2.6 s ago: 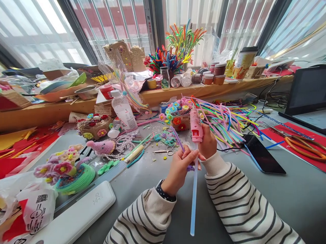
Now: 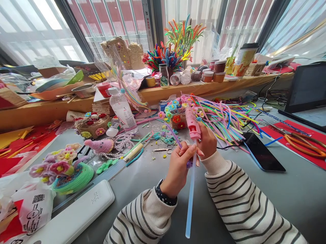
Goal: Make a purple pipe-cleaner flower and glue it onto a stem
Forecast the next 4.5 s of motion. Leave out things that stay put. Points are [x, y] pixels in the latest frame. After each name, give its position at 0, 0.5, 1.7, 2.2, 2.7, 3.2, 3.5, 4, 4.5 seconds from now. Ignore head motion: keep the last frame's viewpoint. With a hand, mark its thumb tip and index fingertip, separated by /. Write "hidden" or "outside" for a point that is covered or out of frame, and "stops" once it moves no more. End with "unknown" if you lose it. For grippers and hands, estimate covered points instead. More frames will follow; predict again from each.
purple pipe-cleaner flower: [188, 163] [191, 164] [162, 129] [164, 131] stops
long translucent glue stick: [192, 191] [198, 185] hidden [234, 117] stops
left hand: [196, 146]/[184, 155] [198, 147]/[191, 154] [158, 129]/[158, 128] [161, 131]/[160, 128] stops

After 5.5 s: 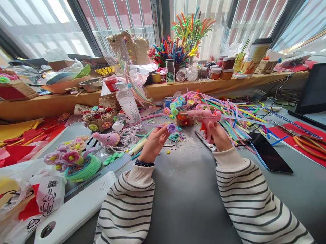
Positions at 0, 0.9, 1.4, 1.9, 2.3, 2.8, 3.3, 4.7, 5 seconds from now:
pink hot glue gun: hidden [206, 115] [207, 116] [201, 118] [202, 120] stops
long translucent glue stick: hidden [245, 121] [239, 129] [238, 113] [241, 114] [237, 112] [236, 112] [238, 114] [238, 114]

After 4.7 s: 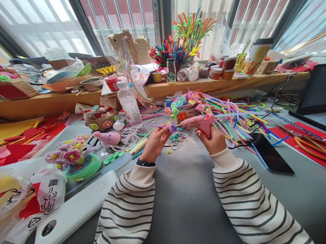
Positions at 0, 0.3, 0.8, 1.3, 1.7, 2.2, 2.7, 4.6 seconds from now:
purple pipe-cleaner flower: [173, 127] [173, 127] [173, 127] [173, 128] [173, 128] [166, 136] [194, 160] [217, 172]
long translucent glue stick: [239, 114] [239, 114] [244, 113] [243, 114] [243, 114] [257, 124] [226, 174] [223, 159]
right hand: [199, 131]/[204, 132] [199, 131]/[204, 132] [200, 131]/[206, 130] [201, 130]/[206, 132] [198, 130]/[204, 130] [202, 127]/[205, 120] [204, 124]/[204, 122] [202, 127]/[204, 125]

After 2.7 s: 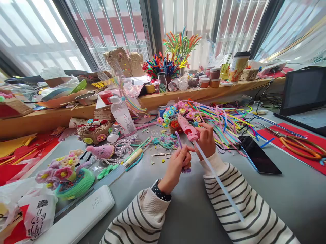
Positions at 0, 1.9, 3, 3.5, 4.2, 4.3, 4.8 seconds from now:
pink hot glue gun: [187, 128] [189, 130] [194, 130] stops
purple pipe-cleaner flower: [185, 168] [196, 180] [191, 174] [194, 177] [189, 171] [190, 177] [193, 177]
long translucent glue stick: [218, 180] [211, 166] [188, 187] [181, 180] [185, 184] [178, 183] [179, 184]
left hand: [187, 146]/[195, 151] [215, 177]/[225, 213] [193, 150]/[196, 160] [190, 149]/[189, 158] [191, 148]/[197, 156] [191, 148]/[196, 156] [188, 148]/[192, 155]

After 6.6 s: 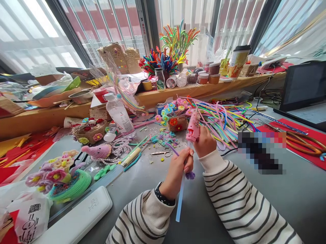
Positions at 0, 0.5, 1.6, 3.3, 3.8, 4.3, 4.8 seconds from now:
pink hot glue gun: [193, 127] [193, 127] [193, 127] [199, 122] [196, 124] stops
purple pipe-cleaner flower: [190, 175] [190, 175] [191, 175] [156, 133] [154, 126] [161, 133] [163, 134]
long translucent glue stick: [182, 184] [184, 184] [182, 185] [227, 119] [224, 119] stops
left hand: [188, 147]/[193, 156] [189, 147]/[193, 156] [189, 147]/[193, 155] [152, 129]/[153, 130] [150, 127]/[151, 129] [157, 134]/[154, 133] [158, 135]/[156, 133]
right hand: [192, 132]/[197, 127] [192, 133]/[196, 128] [191, 132]/[196, 128] [203, 126]/[200, 128] [202, 125]/[197, 132] [199, 127]/[197, 130] [190, 134]/[195, 132]

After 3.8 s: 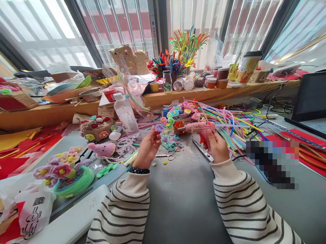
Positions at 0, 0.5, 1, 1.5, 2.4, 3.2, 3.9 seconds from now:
purple pipe-cleaner flower: [159, 128] [166, 135] [167, 136] [169, 136] stops
long translucent glue stick: [232, 125] [233, 126] [233, 128] [233, 128] hidden [238, 129] [237, 130]
left hand: [156, 128]/[156, 131] [161, 137]/[159, 135] [162, 138]/[160, 135] [164, 137]/[162, 136] stops
right hand: [209, 131]/[202, 137] [205, 132]/[202, 135] [195, 139]/[201, 137] [198, 142]/[200, 138] unknown

